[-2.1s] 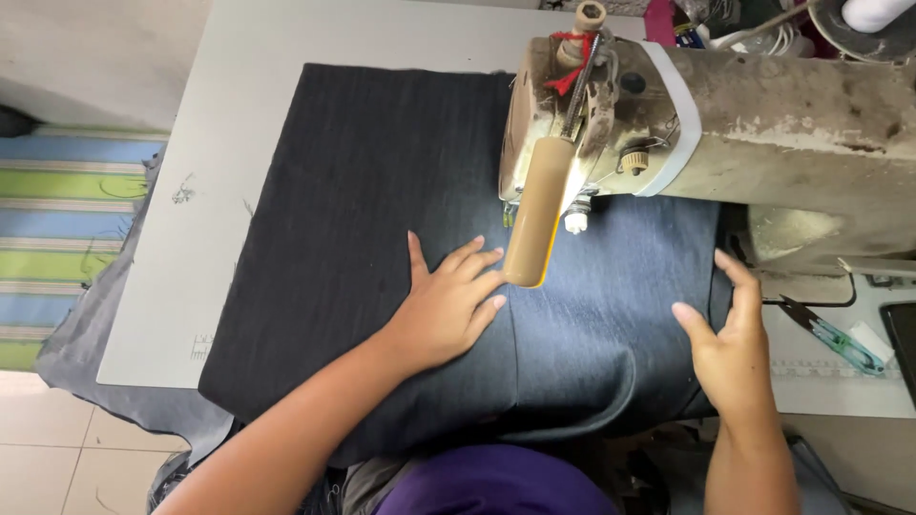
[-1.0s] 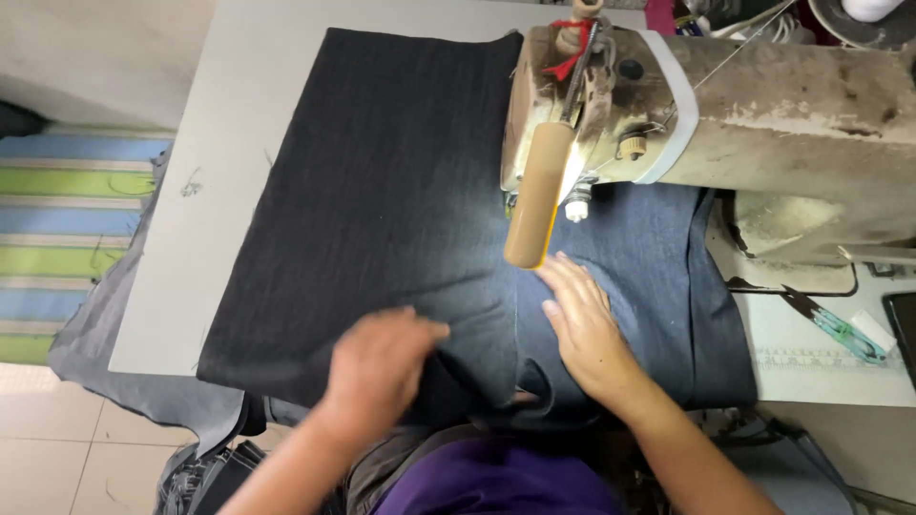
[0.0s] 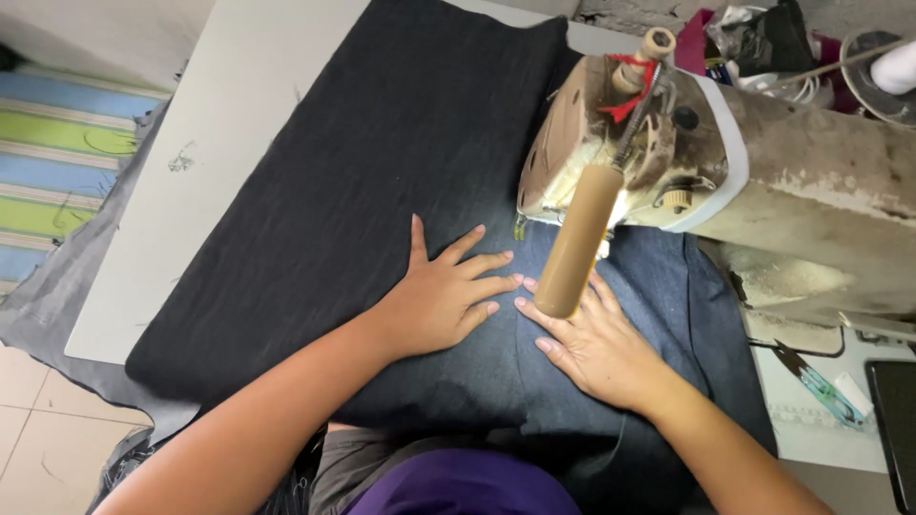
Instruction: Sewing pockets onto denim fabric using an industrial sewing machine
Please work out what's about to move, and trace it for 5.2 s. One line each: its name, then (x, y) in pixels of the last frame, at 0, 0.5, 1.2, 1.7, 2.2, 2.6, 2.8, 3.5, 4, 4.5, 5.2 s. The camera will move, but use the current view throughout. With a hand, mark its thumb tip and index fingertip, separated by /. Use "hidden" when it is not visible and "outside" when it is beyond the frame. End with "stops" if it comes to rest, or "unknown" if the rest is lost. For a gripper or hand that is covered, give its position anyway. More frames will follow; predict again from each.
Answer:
large dark denim trouser panel: (458, 215) (448, 227) (430, 184) (433, 165) (437, 147) (424, 120) (409, 130) (394, 319) (450, 294) (448, 280) (477, 264)
left hand: (493, 306)/(512, 288) (519, 337)/(520, 287) (491, 292)/(514, 274) (484, 289)/(505, 282) (484, 251)/(502, 250) (485, 195)/(504, 194) (547, 121)/(564, 94) (432, 233)/(391, 219) (497, 326)/(509, 279) (509, 306)/(518, 252) (492, 349)/(506, 298)
right hand: (539, 343)/(516, 304) (539, 356)/(535, 317) (550, 318)/(533, 293) (559, 304)/(537, 275) (566, 264)/(549, 235) (533, 347)/(520, 324) (484, 435)/(466, 420) (674, 413)/(639, 372) (564, 328)/(557, 282) (579, 293)/(566, 258) (583, 349)/(576, 303)

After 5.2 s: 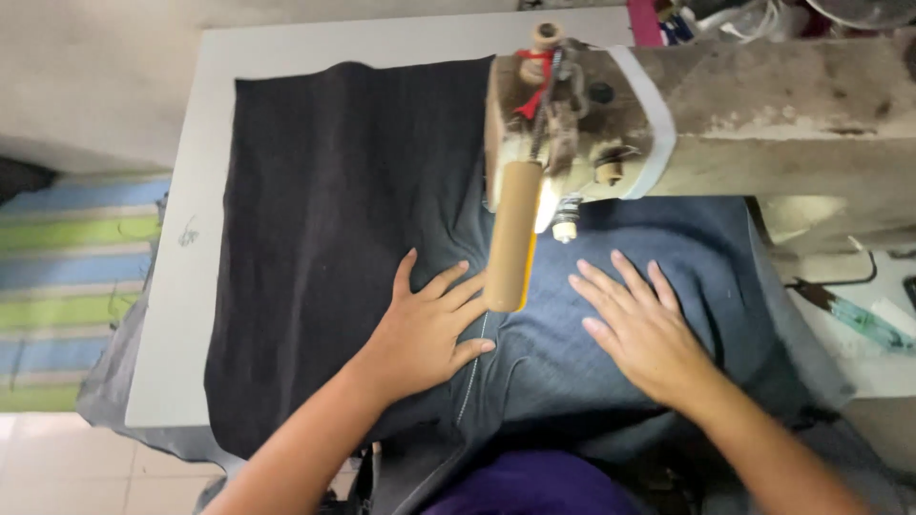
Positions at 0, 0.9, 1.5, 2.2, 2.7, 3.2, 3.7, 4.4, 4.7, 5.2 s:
large dark denim trouser panel: (465, 265) (459, 246) (448, 226) (467, 231) (459, 211) (452, 206) (434, 178) (429, 134) (430, 109) (418, 84)
turquoise thread snips: (856, 318) (856, 318) (856, 318) (856, 318) (856, 318) (856, 318) (856, 318) (856, 318) (856, 318) (825, 298)
left hand: (492, 342)/(499, 291) (509, 365)/(506, 310) (497, 320)/(498, 274) (481, 321)/(504, 292) (475, 286)/(492, 272) (466, 350)/(494, 326) (466, 297)/(492, 282) (467, 220)/(490, 213) (459, 191)/(481, 189) (507, 106)/(515, 75)
right hand: (587, 325)/(572, 282) (602, 308)/(590, 264) (598, 233)/(595, 214) (577, 296)/(560, 253) (569, 258)/(570, 230) (584, 318)/(566, 273) (586, 259)/(572, 230) (596, 217)/(591, 207) (611, 219)/(602, 212) (823, 309)/(838, 294)

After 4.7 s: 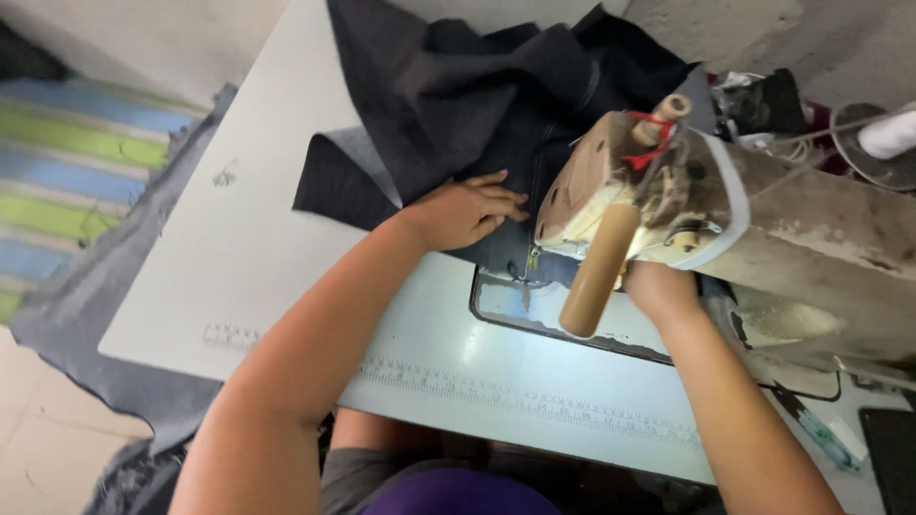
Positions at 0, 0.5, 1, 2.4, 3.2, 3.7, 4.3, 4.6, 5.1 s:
large dark denim trouser panel: (494, 136) (483, 111) (398, 169) (318, 267) (301, 252) (341, 294) (338, 264) (343, 264) (356, 245)
turquoise thread snips: (819, 432) (799, 408) (802, 401) hidden (690, 317) stops
left hand: (503, 218)/(522, 223) (562, 156)/(575, 131) (437, 168)/(419, 144) (359, 326)/(300, 342) (400, 145)/(381, 113) (401, 149)/(391, 116) (529, 215)/(531, 171) (537, 206)/(542, 166) (422, 219)/(427, 182)
right hand: (626, 284)/(618, 276) (794, 418)/(810, 407) (812, 411)/(811, 422) (516, 293)/(530, 290) (406, 479)/(366, 453) (552, 410)/(552, 365) (457, 409)/(454, 358) (465, 414)/(459, 365) (452, 506)/(439, 496)

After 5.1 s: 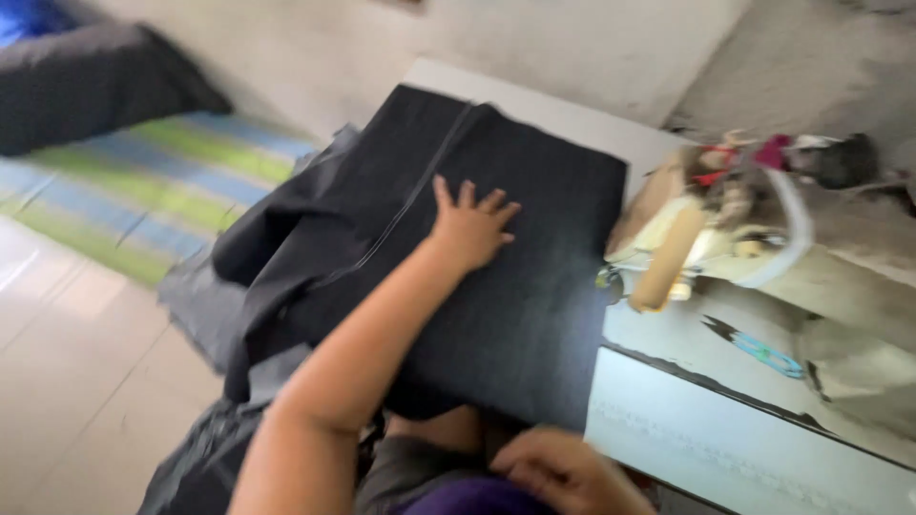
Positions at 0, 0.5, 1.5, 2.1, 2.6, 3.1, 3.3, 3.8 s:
denim patch pocket with parallel stitching: hidden (259, 478) (365, 482) (486, 287) (490, 271) (489, 268) (488, 270) (481, 261)
left hand: (504, 233)/(512, 204) (225, 466)/(216, 449) (313, 512)/(338, 500) (445, 227)/(448, 195) (453, 194)/(452, 184) (453, 184)/(442, 183) stops
right hand: (512, 472)/(499, 465) (575, 387)/(565, 377) outside/(389, 449) (546, 276)/(542, 251) (554, 263)/(550, 236) (554, 264)/(551, 236) (554, 266)/(548, 237) (546, 255)/(538, 233)

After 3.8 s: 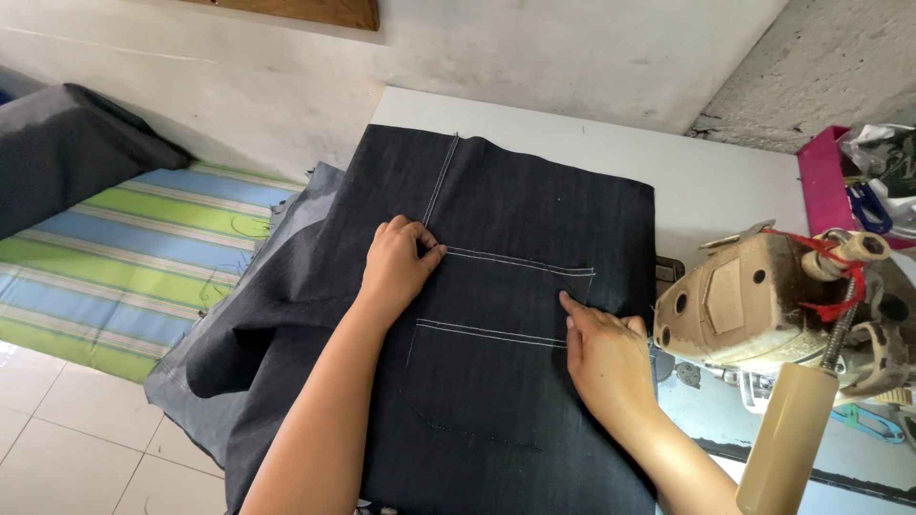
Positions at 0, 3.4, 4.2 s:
denim patch pocket with parallel stitching: (497, 340) (502, 309) (496, 315)
left hand: (443, 251)/(432, 251) (575, 368)/(580, 334) (545, 378)/(545, 343)
right hand: (574, 325)/(560, 297) outside outside

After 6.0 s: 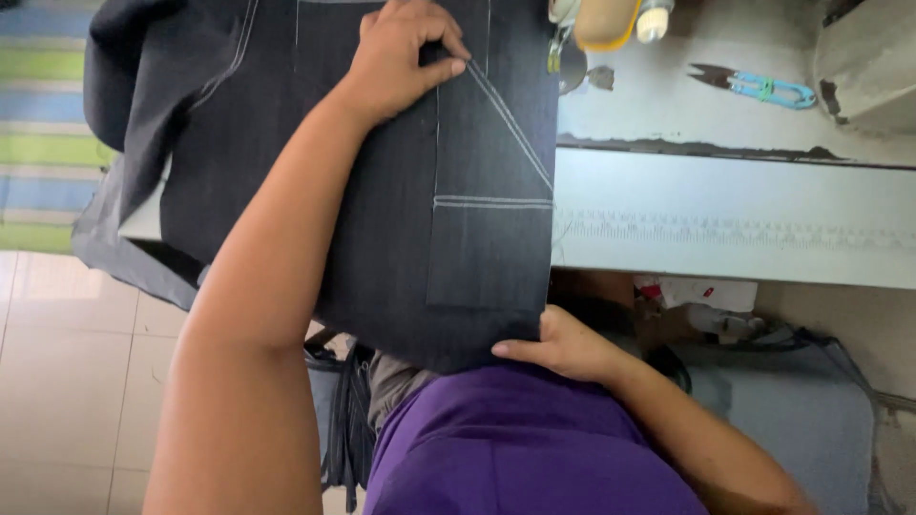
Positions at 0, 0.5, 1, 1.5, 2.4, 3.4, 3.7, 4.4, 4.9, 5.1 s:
large dark denim trouser panel: (358, 150) (360, 168) (345, 71) stops
left hand: (461, 69)/(463, 59) (464, 62)/(464, 49) (465, 66)/(460, 0) (461, 48)/outside (462, 48)/(452, 1) (461, 44)/(454, 3) stops
right hand: (495, 347)/(480, 319) (512, 426)/(489, 374) (535, 319)/(541, 249) (555, 277)/(516, 246) (568, 271)/(518, 243) (515, 277)/(514, 245) (503, 285)/(514, 242) unknown

